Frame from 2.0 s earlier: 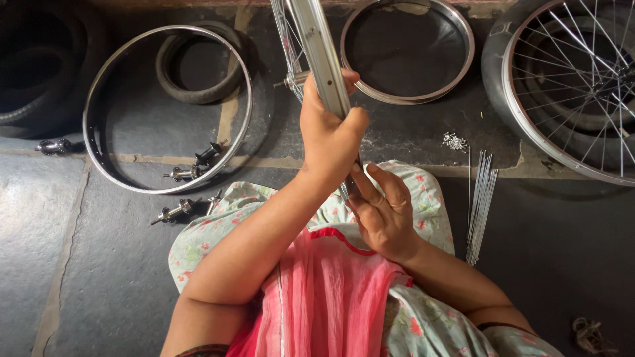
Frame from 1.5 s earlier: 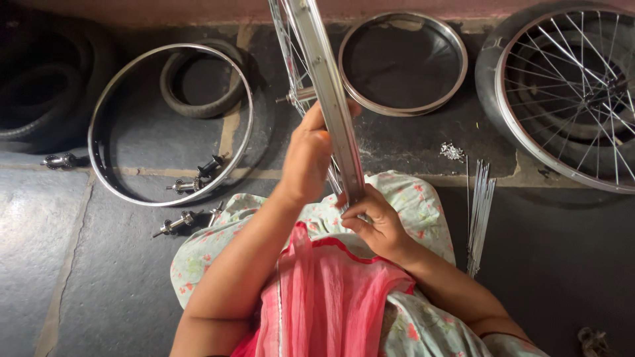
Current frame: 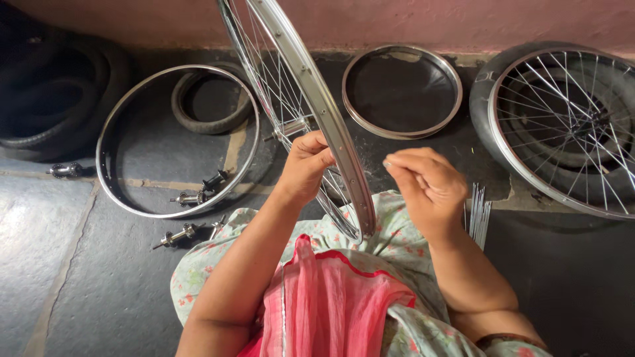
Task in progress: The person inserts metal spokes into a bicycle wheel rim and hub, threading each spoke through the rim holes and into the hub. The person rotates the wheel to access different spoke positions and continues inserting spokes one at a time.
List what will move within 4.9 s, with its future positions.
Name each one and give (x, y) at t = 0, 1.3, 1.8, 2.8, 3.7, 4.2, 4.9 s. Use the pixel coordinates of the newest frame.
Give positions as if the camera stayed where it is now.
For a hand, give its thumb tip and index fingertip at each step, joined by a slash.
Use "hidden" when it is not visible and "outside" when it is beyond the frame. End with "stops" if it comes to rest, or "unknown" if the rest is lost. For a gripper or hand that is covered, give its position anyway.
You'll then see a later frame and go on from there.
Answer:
partly laced silver bicycle wheel: (301, 123) (297, 128) (297, 129) (297, 128) (295, 128) (296, 128) (248, 126)
left hand: (337, 151)/(340, 149) (340, 152)/(346, 144) (338, 152)/(345, 144) (335, 151)/(343, 150) (335, 153)/(340, 150) (326, 145)/(345, 132) (173, 192)/(166, 142)
right hand: (390, 167)/(395, 161) (348, 154)/(347, 148) (348, 156)/(346, 150) (356, 229)/(374, 206) (354, 229)/(372, 208) (350, 227)/(371, 207) (300, 189)/(290, 176)

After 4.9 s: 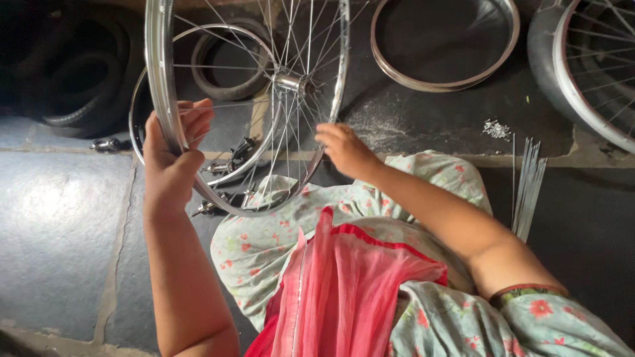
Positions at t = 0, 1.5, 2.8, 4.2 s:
partly laced silver bicycle wheel: (268, 84) (292, 71) (286, 83) (267, 86)
left hand: (198, 157)/(185, 105) (264, 156)/(246, 97) (275, 180)/(243, 150) (208, 203)/(194, 183)
right hand: (325, 151)/(314, 138) (288, 64)/(273, 34) (290, 87)/(285, 81) (512, 154)/(517, 143)

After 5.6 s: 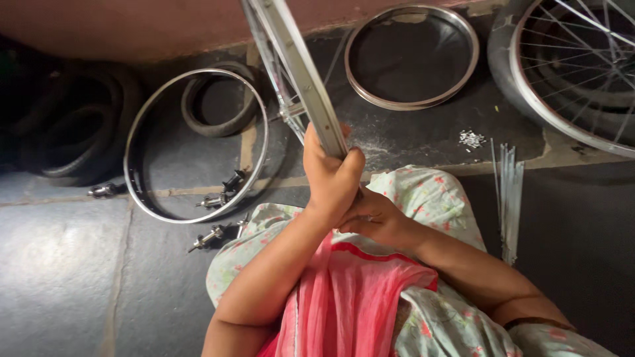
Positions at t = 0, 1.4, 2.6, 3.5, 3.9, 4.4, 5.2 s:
partly laced silver bicycle wheel: (301, 107) (296, 120) (288, 122) (288, 123) (288, 122) (285, 123) (290, 121)
left hand: (353, 150)/(342, 130) (347, 166)/(353, 162) (341, 163)/(349, 156) (341, 160)/(357, 159) (339, 160)/(359, 162) (340, 161)/(359, 164) (269, 356)/(269, 349)
right hand: (342, 229)/(338, 225) (426, 187)/(426, 179) (348, 171)/(344, 164) (366, 183)/(361, 167) (369, 189)/(377, 172) (352, 209)/(376, 180) (358, 214)/(385, 188)

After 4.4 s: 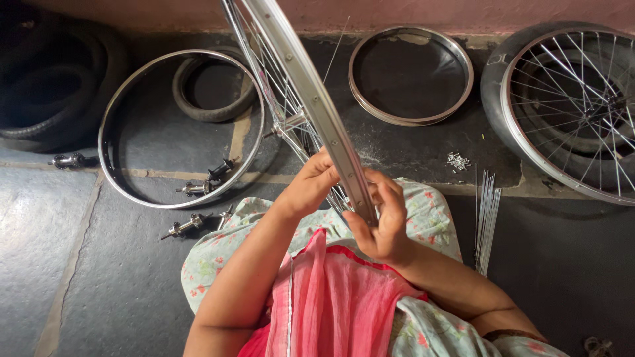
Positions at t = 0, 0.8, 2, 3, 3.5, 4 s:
left hand: (346, 164)/(362, 170) (233, 356)/(234, 349) (305, 265)/(294, 251) outside/(347, 353) outside/(349, 347) outside/(358, 345)

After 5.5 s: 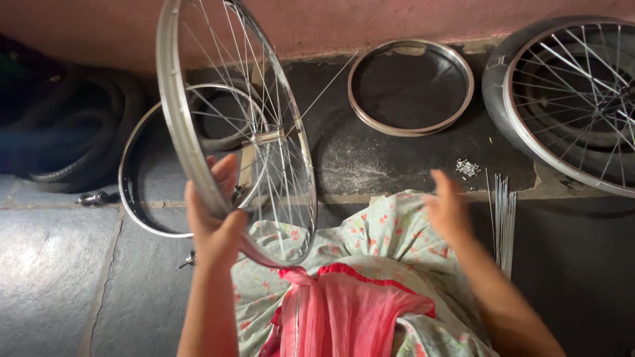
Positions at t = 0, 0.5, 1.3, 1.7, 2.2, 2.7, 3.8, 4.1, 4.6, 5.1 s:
partly laced silver bicycle wheel: (250, 134) (237, 147) (276, 144) (283, 148) (284, 143) (281, 143) (284, 148) (279, 145) (282, 138) (292, 121)
left hand: (241, 211)/(205, 162) (214, 254)/(193, 218) (250, 248)/(243, 211) (263, 249)/(254, 217) (263, 257)/(257, 218) (261, 263)/(251, 232) (275, 270)/(274, 250) (267, 263)/(269, 244) (260, 261)/(271, 236) (294, 209)/(289, 188)
right hand: (427, 199)/(435, 174) (422, 186)/(428, 169) (296, 151)/(288, 138) (286, 170)/(254, 161) (290, 148)/(296, 135) (289, 161)/(282, 148) (416, 167)/(420, 154) (462, 181)/(485, 169) (460, 174)/(462, 173) (436, 180)/(435, 176)

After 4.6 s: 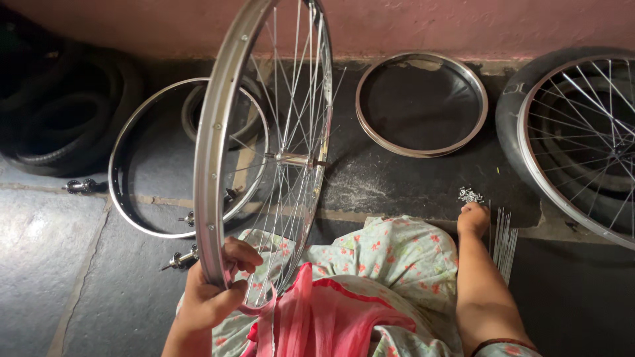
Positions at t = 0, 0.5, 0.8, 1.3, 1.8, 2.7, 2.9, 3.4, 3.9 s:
partly laced silver bicycle wheel: (276, 157) (286, 144) (304, 145) (309, 154) (316, 156) (308, 163) (308, 162) (305, 164) (300, 164)
left hand: (238, 288)/(253, 262) (279, 238)/(276, 216) (343, 205)/(334, 187) (344, 207)/(353, 208) (351, 213)/(358, 214) (345, 210)/(352, 205) (348, 208)/(355, 203) (347, 212)/(354, 208) (340, 213)/(352, 213)
right hand: (463, 200)/(465, 199) (437, 207)/(437, 203) (353, 271)/(349, 268) (348, 303)/(344, 299) (347, 309)/(343, 306) (356, 229)/(353, 227) (355, 228)/(354, 227) (352, 239)/(348, 233) (349, 249)/(340, 238)

